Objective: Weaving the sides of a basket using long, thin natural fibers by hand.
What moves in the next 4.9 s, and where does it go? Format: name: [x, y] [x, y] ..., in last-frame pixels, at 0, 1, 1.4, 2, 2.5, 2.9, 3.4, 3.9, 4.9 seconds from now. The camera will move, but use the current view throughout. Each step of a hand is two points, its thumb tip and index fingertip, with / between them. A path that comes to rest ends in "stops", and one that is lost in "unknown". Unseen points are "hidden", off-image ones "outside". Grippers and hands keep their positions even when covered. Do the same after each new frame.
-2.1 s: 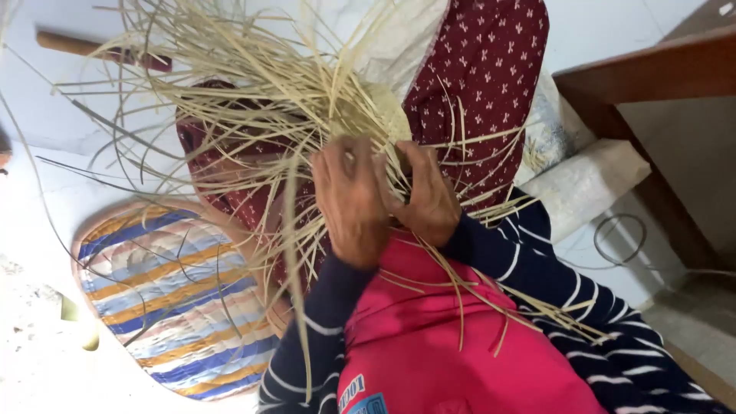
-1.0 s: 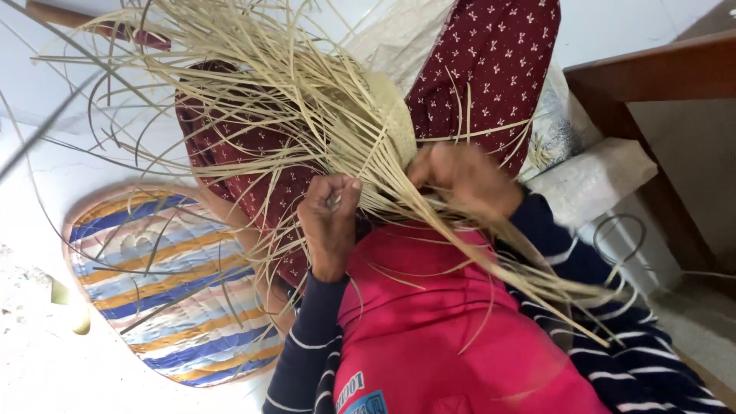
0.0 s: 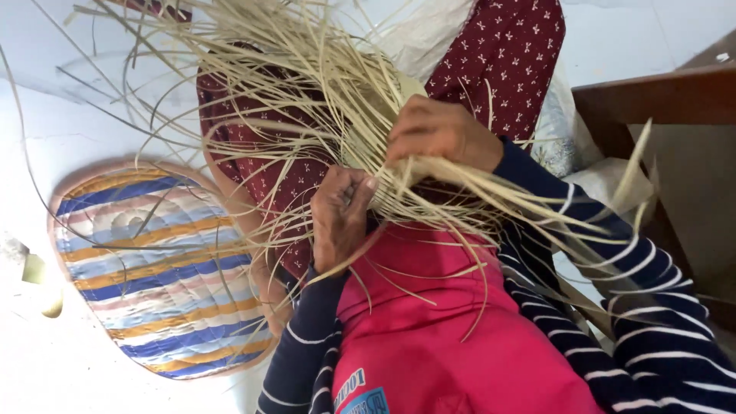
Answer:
partly woven straw basket with long loose fibers: [373, 133] [369, 131] [368, 131] [381, 130] [380, 132] [387, 131] stops
left hand: [372, 179]/[373, 192] [368, 182]/[367, 189] [372, 187]/[375, 188] [379, 185]/[380, 185] [379, 191]/[378, 189] [382, 181]/[382, 174] [383, 181]/[386, 173] [399, 182]/[398, 173] [397, 179]/[400, 172]
right hand: [402, 177]/[390, 162] [363, 183]/[368, 172] [375, 171]/[372, 173] [374, 181]/[381, 176] [387, 183]/[386, 181] [390, 177]/[394, 180] [400, 184]/[400, 182] [397, 168]/[396, 167] [412, 189]/[410, 182]

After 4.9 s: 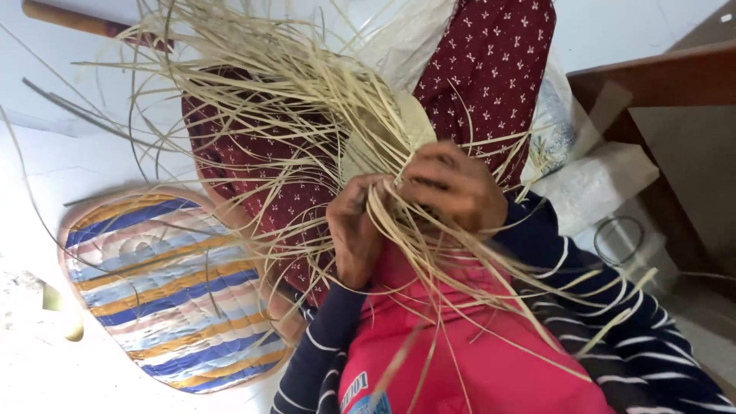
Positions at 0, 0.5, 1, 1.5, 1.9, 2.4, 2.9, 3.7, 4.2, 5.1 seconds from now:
partly woven straw basket with long loose fibers: [379, 138] [382, 138] [382, 139] [382, 141] [383, 140] [386, 141] [386, 140] [393, 142] [388, 141] [377, 158]
left hand: [389, 187]/[392, 179] [400, 188]/[402, 181] [399, 189]/[400, 182] [404, 188]/[401, 179] [407, 189]/[406, 181] [400, 189]/[398, 195] [405, 192]/[400, 182] [409, 183]/[408, 178] [401, 175]/[404, 180] [180, 52]/[200, 87]
right hand: [404, 196]/[402, 188] [399, 197]/[400, 179] [423, 217]/[394, 175] [406, 187]/[407, 187] [414, 174]/[411, 172] [409, 169]/[397, 173] [413, 172]/[414, 172] [411, 174]/[410, 168] [413, 173]/[412, 170] [422, 241]/[410, 252]

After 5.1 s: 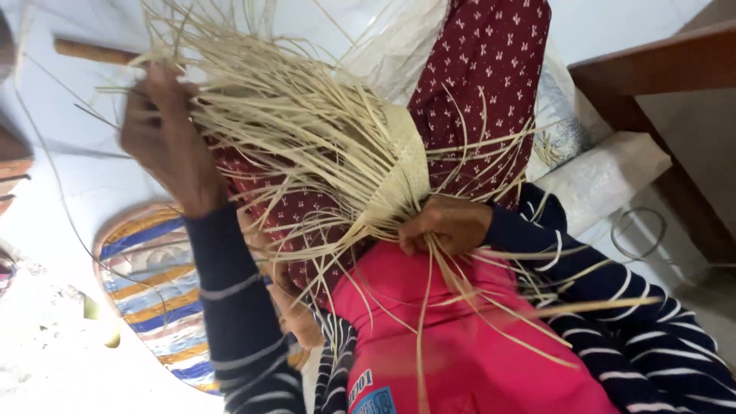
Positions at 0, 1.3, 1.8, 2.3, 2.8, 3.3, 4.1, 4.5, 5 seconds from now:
partly woven straw basket with long loose fibers: [375, 163] [383, 148] [382, 140] [384, 147] [375, 147] [371, 153] [376, 159] [371, 158] [370, 154]
left hand: [176, 78]/[197, 109] [421, 151]/[404, 145] [419, 150]/[398, 163] [359, 135]/[361, 171] [372, 174]/[365, 171] [366, 204]/[363, 212] [370, 203]/[373, 209] stops
right hand: [425, 243]/[413, 255] [434, 153]/[407, 135] [432, 148]/[440, 143] [417, 190]/[400, 132] [409, 176]/[397, 137] [415, 192]/[402, 150] [455, 141]/[435, 132] [412, 186]/[401, 173] [372, 200]/[374, 197]

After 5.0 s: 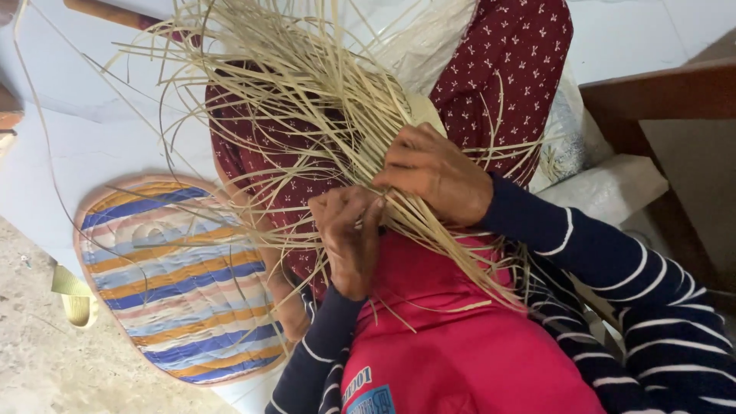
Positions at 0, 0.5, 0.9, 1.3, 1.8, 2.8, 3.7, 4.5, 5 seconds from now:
left hand: [383, 196]/[381, 201] [387, 197]/[392, 197] [385, 198]/[384, 208] [384, 195]/[390, 200] [386, 193]/[390, 204] [389, 193]/[389, 209] [403, 197]/[397, 198] [394, 189]/[396, 190] [407, 192]/[397, 184]
right hand: [382, 190]/[384, 186] [390, 205]/[389, 199] [394, 181]/[376, 173] [390, 203]/[389, 199] [385, 198]/[384, 187] [392, 199]/[392, 196] [416, 207]/[394, 178] [409, 188]/[403, 188] [400, 184]/[399, 178]

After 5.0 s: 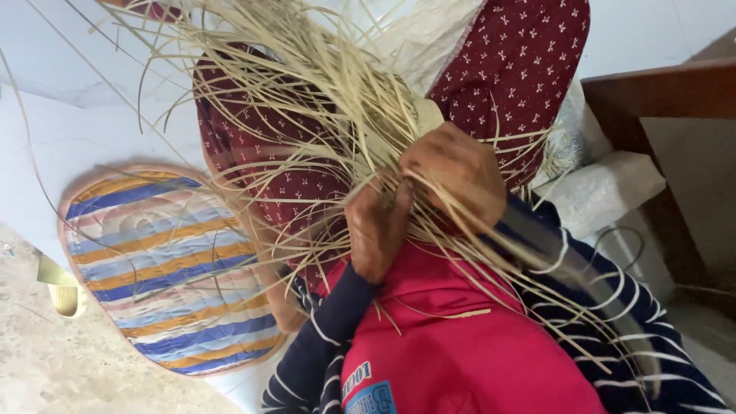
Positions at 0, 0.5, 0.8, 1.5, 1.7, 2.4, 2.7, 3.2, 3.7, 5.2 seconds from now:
partly woven straw basket with long loose fibers: [389, 143] [393, 146] [389, 143] [388, 142] [391, 141] [394, 142] [400, 141] stops
left hand: [410, 182]/[400, 173] [406, 174]/[397, 194] [409, 176]/[401, 174] [402, 181]/[413, 167] [411, 170]/[395, 179] [403, 162]/[398, 179] [411, 168]/[403, 181] [407, 162]/[400, 193] [411, 159]/[394, 154] [327, 138]/[400, 141]
right hand: [405, 175]/[404, 168] [412, 179]/[408, 175] [420, 174]/[409, 167] [414, 164]/[410, 157] [425, 189]/[420, 182] [448, 144]/[440, 149] [529, 164]/[508, 167] [449, 184]/[432, 180] [443, 187]/[431, 189] [446, 178]/[431, 167]

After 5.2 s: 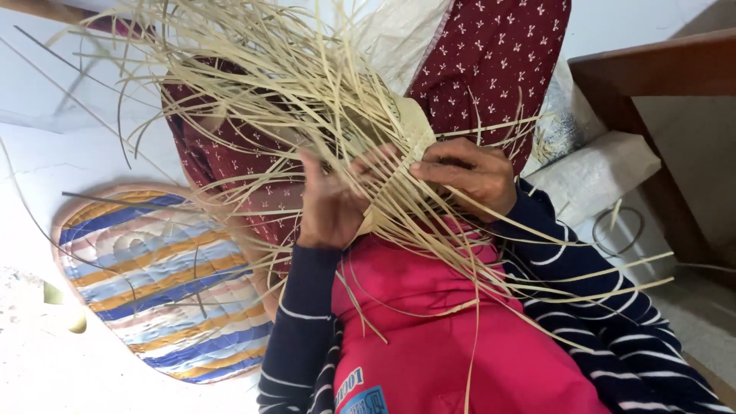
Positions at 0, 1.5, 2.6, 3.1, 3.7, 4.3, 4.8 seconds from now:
partly woven straw basket with long loose fibers: [382, 145] [397, 140] [391, 138] [390, 140] [390, 143] stops
left hand: [306, 149]/[380, 145] [389, 144]/[387, 133] [396, 132]/[399, 134] [400, 138]/[399, 125] [402, 142]/[394, 149] [401, 138]/[403, 142] [403, 140]/[399, 140]
right hand: [425, 182]/[408, 172] [634, 137]/[544, 131] [417, 108]/[419, 104] [401, 131]/[413, 138] [412, 140]/[409, 133] [420, 134]/[417, 135] [420, 137]/[421, 142]

